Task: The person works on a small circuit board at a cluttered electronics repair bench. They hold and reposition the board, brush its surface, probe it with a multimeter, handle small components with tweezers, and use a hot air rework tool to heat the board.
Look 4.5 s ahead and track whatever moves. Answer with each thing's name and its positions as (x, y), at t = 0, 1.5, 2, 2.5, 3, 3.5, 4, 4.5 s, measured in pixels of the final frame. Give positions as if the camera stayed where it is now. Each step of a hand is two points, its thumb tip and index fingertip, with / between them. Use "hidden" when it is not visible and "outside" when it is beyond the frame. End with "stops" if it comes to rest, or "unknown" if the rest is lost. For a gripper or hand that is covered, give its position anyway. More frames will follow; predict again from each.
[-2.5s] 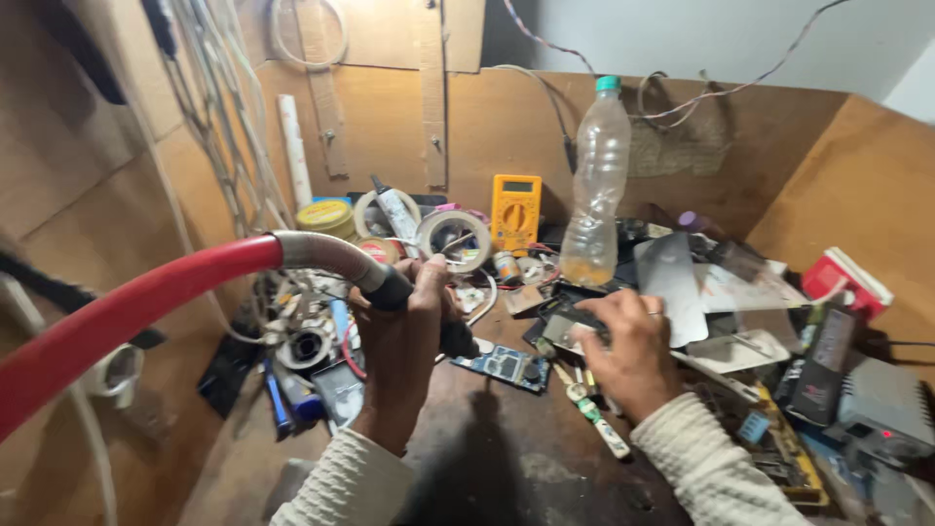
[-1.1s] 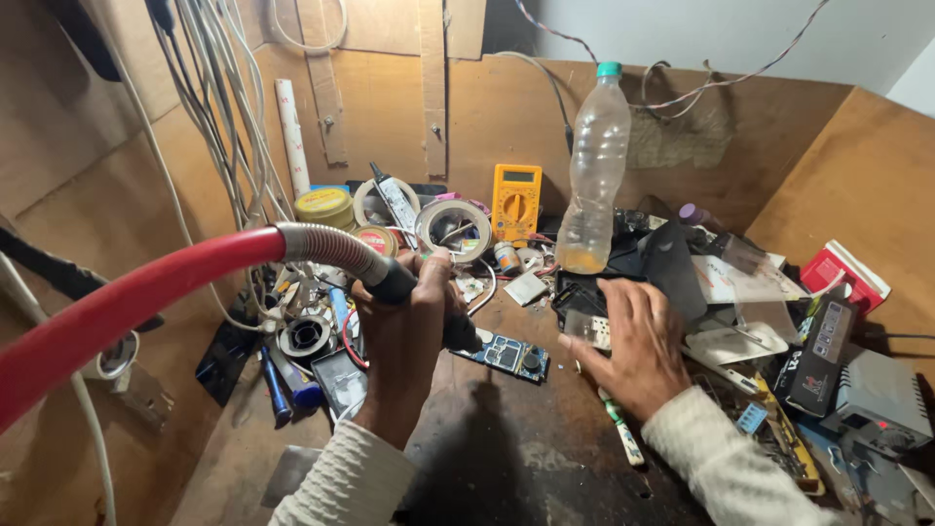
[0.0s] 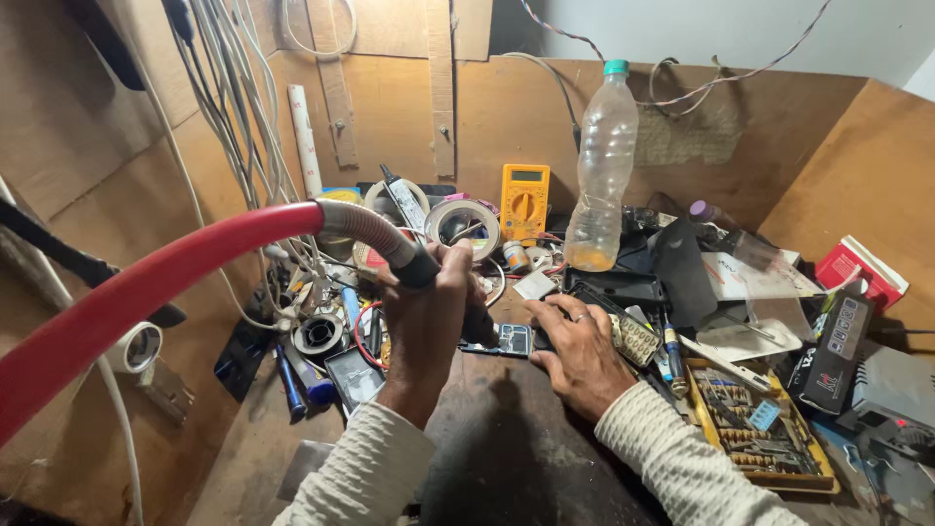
hot air gun with red hose: (434, 282) (452, 271) (454, 271) (456, 269) (449, 262) (455, 268) (445, 268) (434, 269)
left hand: (462, 246)/(464, 277) (486, 239)/(493, 267) (486, 246)/(490, 276) (489, 243)/(494, 274) (481, 234)/(486, 258) (486, 239)/(493, 267) (479, 241)/(483, 267) (463, 238)/(470, 265)
right hand: (534, 358)/(529, 302) (550, 386)/(575, 377) (553, 388)/(578, 378) (553, 390)/(584, 383) (552, 388)/(585, 382) (551, 387)/(586, 382) (550, 385)/(583, 380) (524, 362)/(523, 313)

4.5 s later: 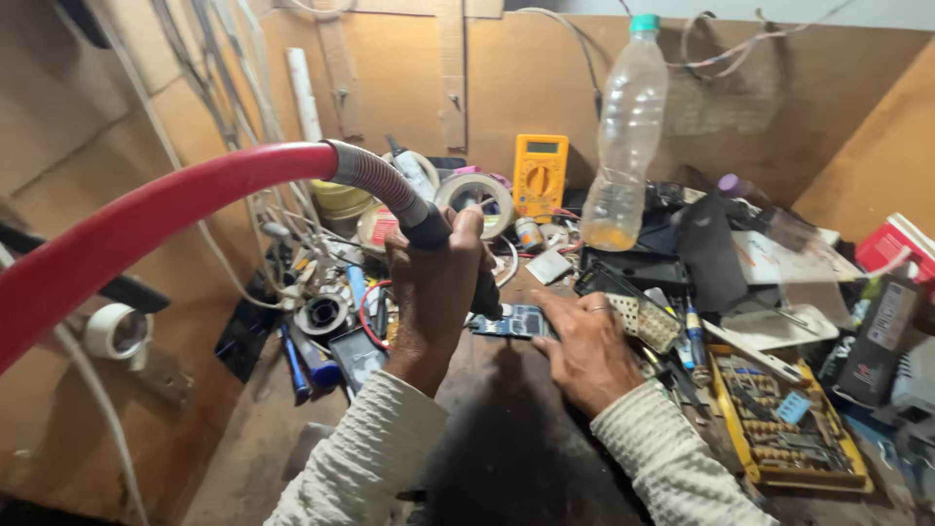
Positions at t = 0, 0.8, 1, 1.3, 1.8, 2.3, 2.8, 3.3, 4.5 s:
hot air gun with red hose: (441, 247) (477, 246) (465, 243) (468, 241) (472, 243) (469, 236) (462, 240) stops
small blue circuit board: (516, 321) (538, 329) (536, 325) stops
left hand: (472, 215)/(479, 244) (507, 218)/(509, 241) (494, 215)/(498, 240) (496, 212)/(503, 239) (498, 212)/(505, 239) (497, 205)/(503, 235) (492, 210)/(496, 238) stops
right hand: (535, 343)/(536, 293) (541, 361)/(565, 321) (544, 354)/(560, 318) (549, 357)/(568, 319) (553, 351)/(568, 315) (552, 357)/(568, 320) stops

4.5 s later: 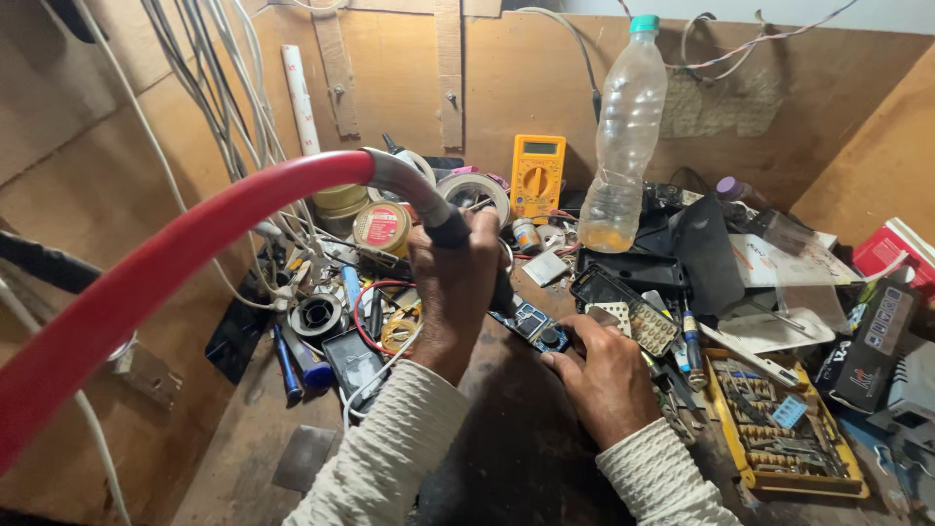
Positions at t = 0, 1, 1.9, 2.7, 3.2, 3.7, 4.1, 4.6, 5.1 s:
hot air gun with red hose: (459, 244) (400, 256) (392, 262) (400, 266) (405, 267) (403, 269) (409, 269) (418, 265) (445, 242)
dark metal tweezers: hidden hidden (708, 375) (655, 357) (664, 308) (661, 312) (707, 281) (725, 274) (608, 321)
phone keypad plate with metal shield: (608, 314) (608, 314) (608, 314) (608, 314) (608, 314) (613, 319) (651, 287) (656, 297) (656, 297)
left hand: (489, 215)/(495, 243) (436, 212)/(426, 232) (426, 219)/(413, 252) (429, 221)/(417, 249) (431, 222)/(434, 259) (432, 230)/(438, 271) (435, 228)/(444, 267) (445, 226)/(448, 262) (474, 207)/(480, 237)
right hand: (546, 358)/(563, 327) (630, 333)/(644, 302) (699, 387)/(712, 390) (662, 349)/(669, 339) (619, 321)/(657, 331) (619, 325)/(646, 333) (656, 294)/(696, 303) (695, 269)/(710, 277) (658, 274)/(611, 294)

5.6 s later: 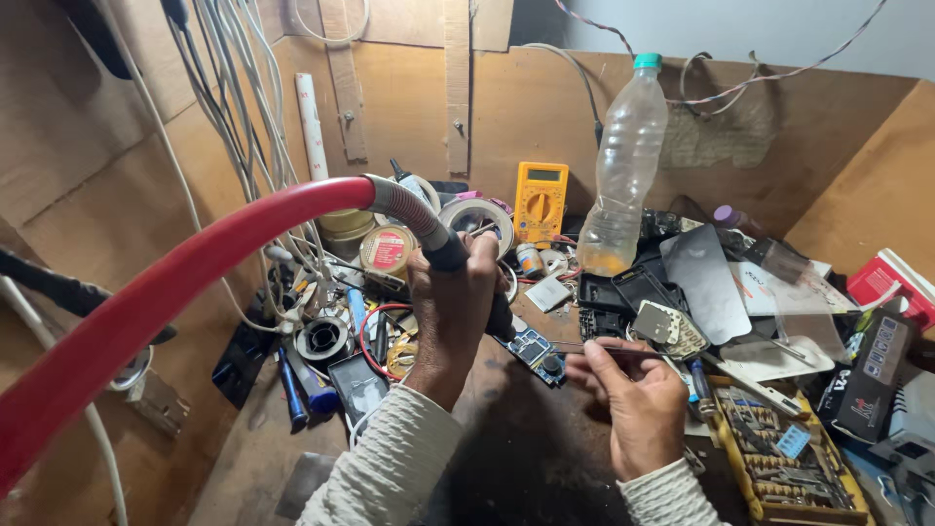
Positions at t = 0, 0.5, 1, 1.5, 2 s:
dark metal tweezers: (606, 351) (617, 359) (594, 367) (581, 360) (604, 349)
right hand: (595, 346)/(593, 340) (587, 346)/(591, 344) (578, 347)/(575, 333) (560, 348)/(566, 324) (590, 344)/(582, 335)

